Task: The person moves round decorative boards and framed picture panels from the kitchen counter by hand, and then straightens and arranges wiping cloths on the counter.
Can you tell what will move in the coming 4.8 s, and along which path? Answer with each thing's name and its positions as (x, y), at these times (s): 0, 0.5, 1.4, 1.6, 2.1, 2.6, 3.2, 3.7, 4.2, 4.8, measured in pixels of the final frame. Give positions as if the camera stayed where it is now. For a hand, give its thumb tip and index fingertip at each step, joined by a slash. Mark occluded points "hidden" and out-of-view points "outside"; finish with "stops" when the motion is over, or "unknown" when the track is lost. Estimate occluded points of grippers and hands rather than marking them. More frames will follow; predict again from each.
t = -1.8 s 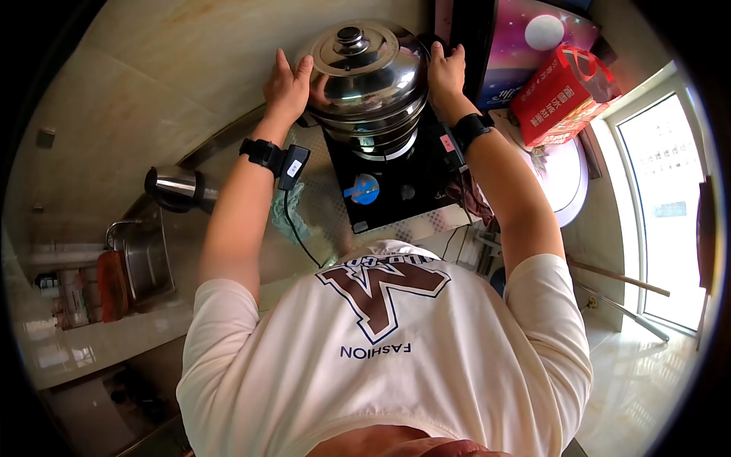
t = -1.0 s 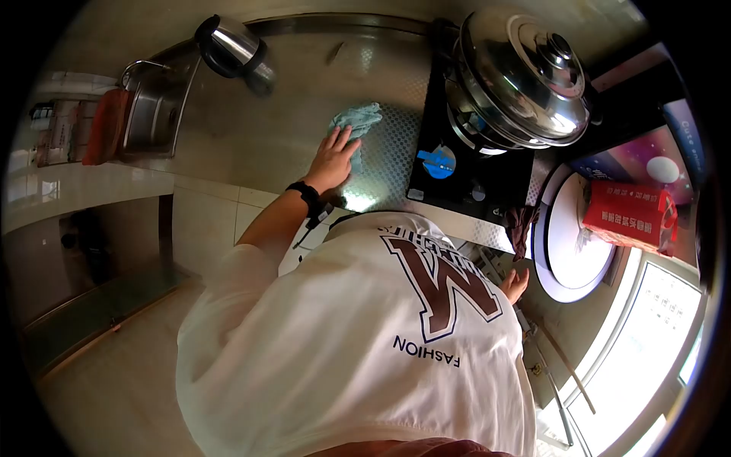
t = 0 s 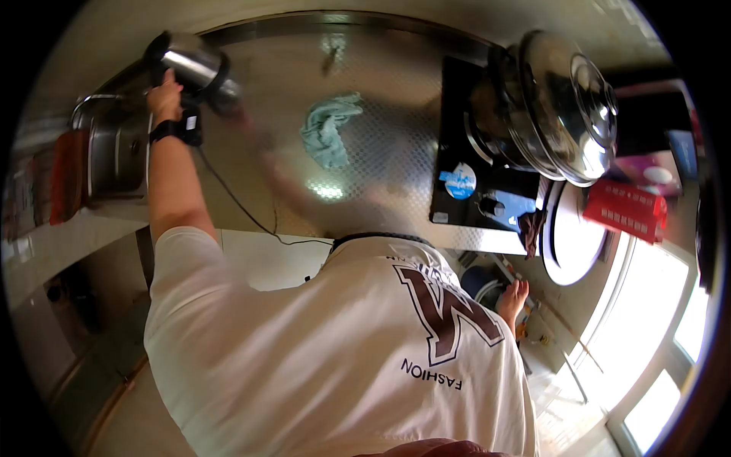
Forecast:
stainless steel electric kettle: (188, 63) (178, 80) (167, 77) stops
light green wiping cloth: (328, 129) (328, 129) (328, 129) (328, 129) (344, 114) (454, 175) (488, 191) (479, 184) (482, 185) (486, 187)
dark brown wiping cloth: (531, 230) (531, 230) (531, 230) (529, 239) (352, 145) (429, 173) (480, 181) (474, 178) stops
red printed gift bag: (626, 210) (626, 210) (626, 210) (626, 210) (626, 210) (626, 210) (626, 210) (625, 216) (646, 270) (639, 287)
left hand: (170, 69)/(174, 87) (265, 104)/(243, 79) (530, 254)/(553, 246) (527, 246)/(535, 244) (373, 144)/(348, 135) (449, 186)/(439, 169) (475, 209)/(483, 188) (473, 209)/(476, 184) stops
right hand: (517, 281)/(521, 279) (491, 295)/(499, 295) (512, 317)/(514, 315) (510, 319)/(512, 316) (497, 323)/(495, 321) (503, 295)/(505, 287) (640, 267)/(656, 266) (648, 242)/(659, 238) (660, 296)/(662, 297) (645, 316)/(650, 327)

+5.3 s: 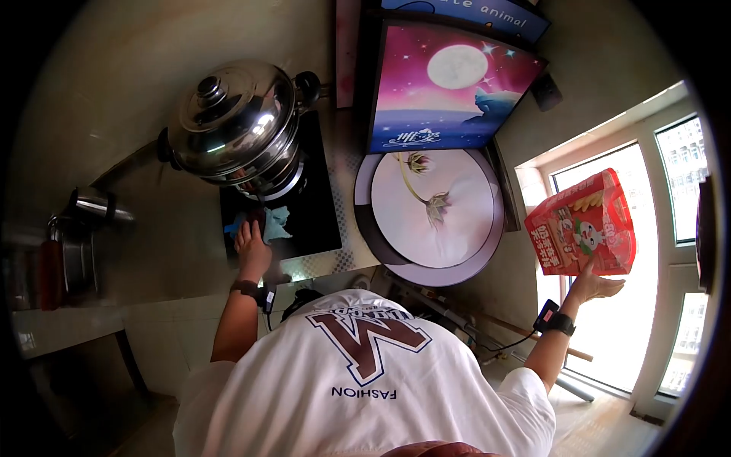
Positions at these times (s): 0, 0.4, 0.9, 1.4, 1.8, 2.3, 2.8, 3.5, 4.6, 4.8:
stack of round flower-print boards: (431, 209) (431, 209) (431, 209) (438, 210) (450, 218) (454, 224) (456, 239) (452, 241) (431, 226) (388, 228)
left hand: (263, 244)/(254, 221) (261, 246)/(254, 221) (321, 191)/(320, 157) (404, 152)/(428, 143) (404, 141)/(422, 141) (406, 142)/(419, 136) (413, 146)/(418, 144) (393, 190)/(386, 197) (372, 198)/(359, 191) (295, 233)/(280, 216)
right hand: (594, 253)/(624, 278) (548, 259)/(582, 273) (462, 262)/(458, 268) (463, 263)/(465, 269) (480, 271)/(483, 274) (494, 276)/(498, 280) (500, 292)/(503, 295) (494, 294)/(494, 293) (476, 296)/(477, 292) (451, 307)/(455, 296)

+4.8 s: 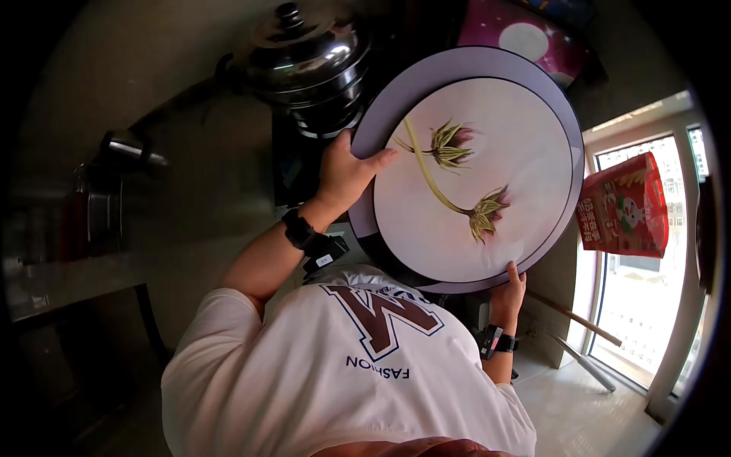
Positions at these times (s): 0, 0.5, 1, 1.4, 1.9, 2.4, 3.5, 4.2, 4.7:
stack of round flower-print boards: (468, 174) (246, 139) (167, 124) (171, 89) (185, 72) stops
left hand: (394, 153)/(375, 138) (177, 205)/(174, 192) (152, 207)/(141, 201) (142, 152)/(133, 145) (158, 121)/(150, 117) (165, 117)/(155, 114) (191, 145)/(183, 133) (266, 238)/(271, 217) (354, 222)/(365, 198)
right hand: (514, 264)/(515, 256) (369, 220)/(401, 197) (233, 129)/(250, 100) (230, 95)/(248, 78) (231, 75)/(249, 60) (232, 70)/(249, 48) (232, 127)/(247, 101) (376, 312)/(386, 303) (469, 357)/(478, 355)

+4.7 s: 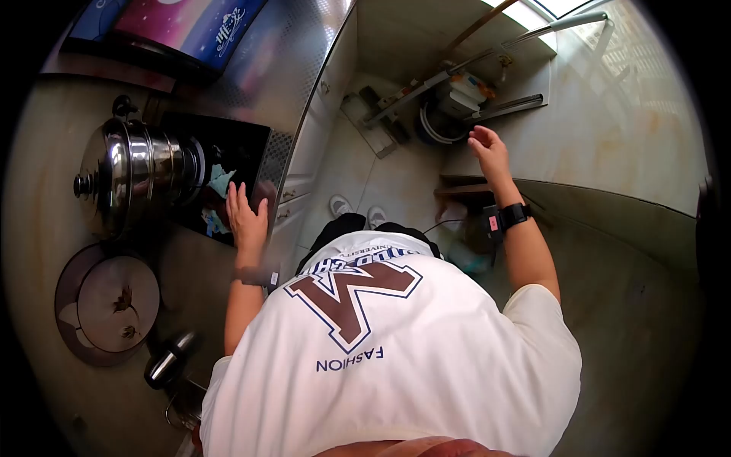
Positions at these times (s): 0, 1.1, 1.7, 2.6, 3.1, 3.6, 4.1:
bunch of long-handled mops: (468, 59) (484, 18) (456, 9) (448, 148) (518, 319) (521, 340) (515, 316)
left hand: (263, 202)/(242, 183) (306, 129)/(268, 106) (307, 131)/(269, 106) (302, 128)/(272, 106) (303, 125)/(273, 105) (299, 127)/(268, 104) (294, 157)/(278, 133)
right hand: (469, 139)/(474, 128) outside/(509, 12) outside (538, 185)/(534, 185) (547, 322)/(545, 320) (579, 381)/(575, 379) (582, 352)/(584, 346)

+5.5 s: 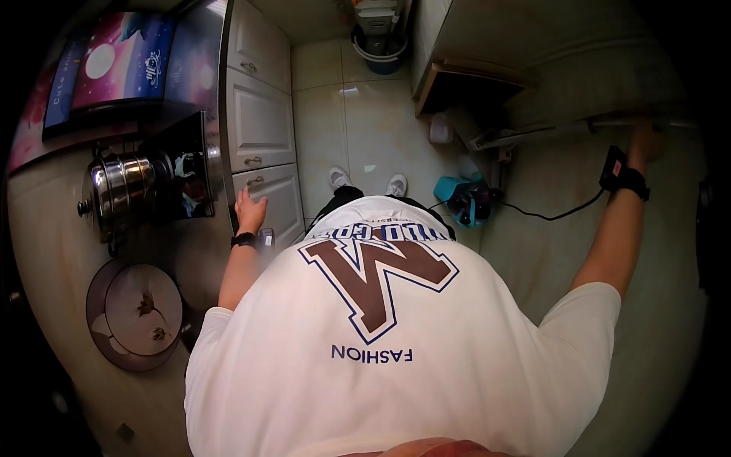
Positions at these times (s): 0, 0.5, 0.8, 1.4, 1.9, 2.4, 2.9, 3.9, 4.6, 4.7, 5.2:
bunch of long-handled mops: (577, 126) (593, 128) (585, 127) (568, 128) (549, 108) (549, 108) (549, 108) hidden hidden hidden hidden
left hand: (265, 199)/(245, 188) (272, 203)/(260, 193) (274, 206)/(264, 197) (272, 208)/(262, 199) (232, 176)/(218, 161) (221, 178)/(199, 168) (215, 178)/(194, 169) (200, 166)/(197, 170) (198, 165)/(193, 168) (199, 162)/(194, 168) (194, 164)/(191, 174)
right hand: (646, 112)/(651, 125) (649, 111)/(651, 120) (631, 105)/(640, 116) (615, 123)/(623, 137) (573, 196)/(586, 198) (481, 160)/(501, 151) (384, 94)/(405, 76) (211, 17)/(215, 13) outside outside outside

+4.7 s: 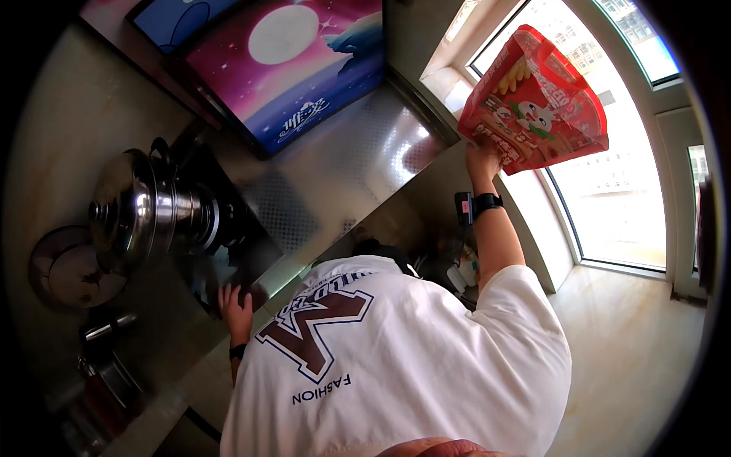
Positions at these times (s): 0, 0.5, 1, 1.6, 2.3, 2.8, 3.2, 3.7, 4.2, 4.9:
red printed gift bag: (535, 105) (536, 99) (512, 72) (505, 72) (514, 67) stops
stack of framed panels with pink moon picture: (291, 69) (291, 69) (291, 69) (291, 69) (317, 72) (346, 111) (333, 125) (330, 141) (312, 116) (364, 191)
left hand: (247, 297)/(238, 288) (242, 291)/(231, 288) (238, 251)/(225, 245) (227, 35)/(198, 9) (254, 67)/(229, 34) (279, 130)/(252, 87) (259, 136)/(234, 90) (253, 148)/(166, 133) (247, 131)/(200, 123) (246, 201)/(183, 172)
right hand: (468, 145)/(482, 135) (497, 156)/(501, 153) (469, 110)/(474, 114) (448, 122)/(449, 124) (394, 44)/(417, 16) (439, 45)/(419, 2) (448, 45)/(411, 2) (437, 50)/(408, 27) (419, 48)/(408, 13) (456, 75)/(438, 41)

